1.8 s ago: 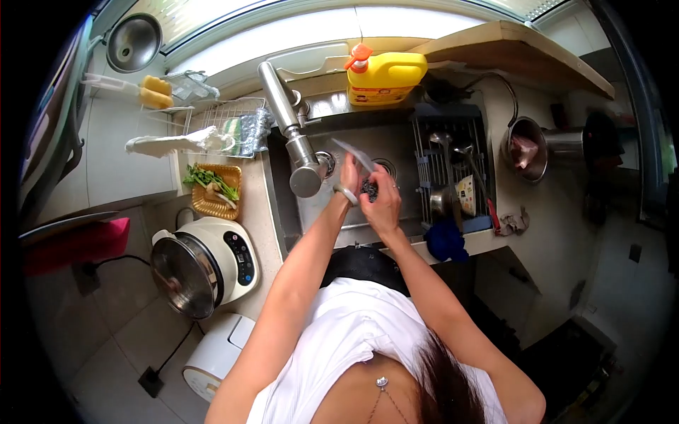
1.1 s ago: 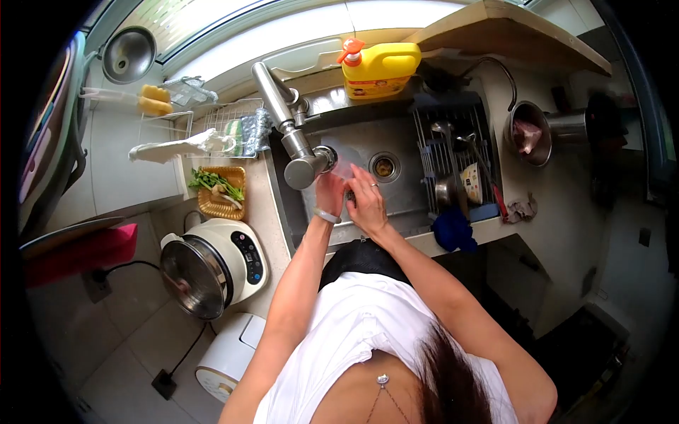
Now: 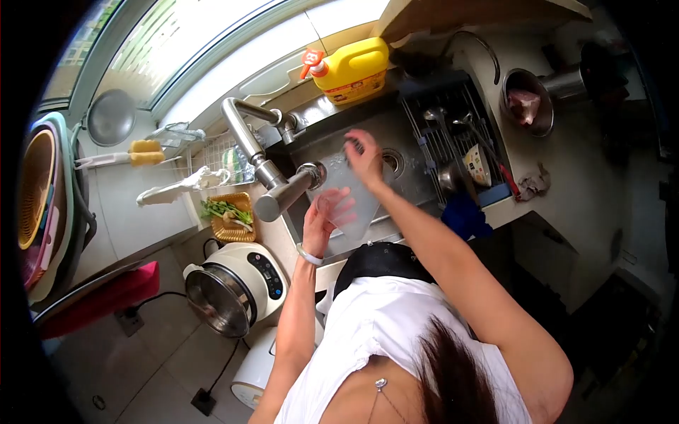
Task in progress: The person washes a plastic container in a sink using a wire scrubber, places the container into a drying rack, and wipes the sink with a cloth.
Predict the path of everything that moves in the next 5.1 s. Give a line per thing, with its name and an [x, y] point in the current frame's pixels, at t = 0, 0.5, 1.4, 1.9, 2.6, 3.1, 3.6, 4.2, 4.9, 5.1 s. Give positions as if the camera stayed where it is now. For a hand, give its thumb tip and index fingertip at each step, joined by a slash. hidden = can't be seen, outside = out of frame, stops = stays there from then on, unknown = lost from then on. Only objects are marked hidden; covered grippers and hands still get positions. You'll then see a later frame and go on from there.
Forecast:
translucent plastic container: [346, 195] [336, 170] [356, 171] [355, 181] [338, 170] [343, 163] [334, 167] [326, 132] [361, 215] [365, 217]
steel wire scrubber: [353, 147] [332, 205] [392, 146] [371, 189] [349, 208] [404, 184] [398, 185] [402, 183] [400, 198] [401, 196]
left hand: [322, 201]/[337, 191] [300, 196]/[307, 181] [314, 184]/[319, 182] [347, 183]/[341, 171] [332, 186]/[325, 172] [332, 178]/[334, 164] [311, 182]/[308, 172] [297, 148]/[302, 135] [318, 219]/[329, 201] [321, 225]/[330, 207]
right hand: [346, 148]/[345, 139] [330, 194]/[329, 180] [393, 136]/[390, 131] [365, 187]/[369, 172] [357, 210]/[351, 197] [403, 176]/[407, 167] [404, 179]/[404, 172] [409, 175]/[406, 166] [405, 203]/[402, 194] [406, 205]/[404, 196]

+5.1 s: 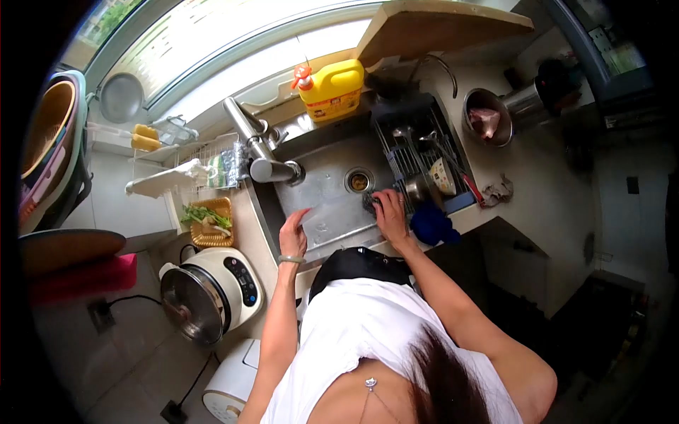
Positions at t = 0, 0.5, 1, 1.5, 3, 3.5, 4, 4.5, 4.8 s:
translucent plastic container: [338, 219] [346, 222] [357, 197] [396, 174] [350, 213] [348, 211] [346, 211] [315, 226] [327, 221]
steel wire scrubber: [371, 201] [390, 190] hidden hidden hidden hidden hidden hidden hidden
white wire rack: [208, 165] [208, 165] [208, 165] [208, 165] [208, 165] [218, 177] [216, 187] stops
silver and green sponges: [227, 167] [227, 167] [227, 167] [227, 167] [227, 167] [227, 167] [230, 183] [309, 224] [334, 215]
left hand: [297, 227]/[307, 210] [304, 226]/[312, 210] [328, 210]/[331, 198] [368, 208]/[321, 187] [246, 174]/[227, 161] [248, 209]/[244, 202] [231, 188]/[222, 174] [311, 230]/[304, 223] [326, 241]/[306, 216]
right hand: [377, 210]/[374, 201] [388, 190]/[387, 182] [385, 188]/[384, 176] [436, 179]/[425, 171] [378, 211]/[378, 204] [377, 212]/[378, 205] [377, 211]/[378, 205] [354, 221]/[351, 210] [367, 220]/[363, 210]

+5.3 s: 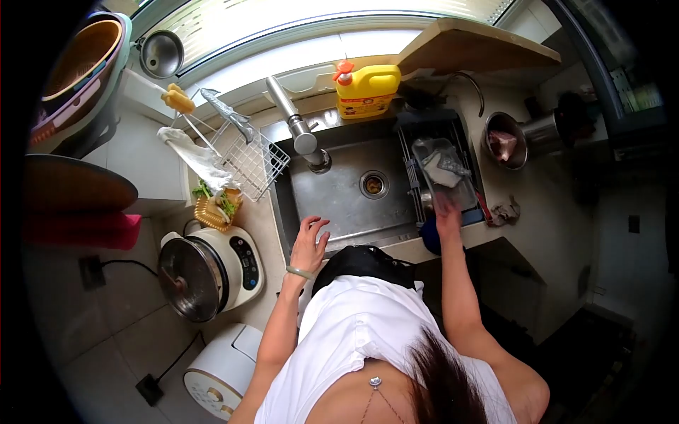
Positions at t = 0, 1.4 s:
translucent plastic container: [445, 175] [430, 167]
silver and green sponges: [445, 167] [425, 153]
blue cloth: [430, 235] [270, 213]
left hand: [328, 234]/[326, 222] [270, 220]/[267, 211]
right hand: [449, 198]/[453, 195] [283, 222]/[283, 210]

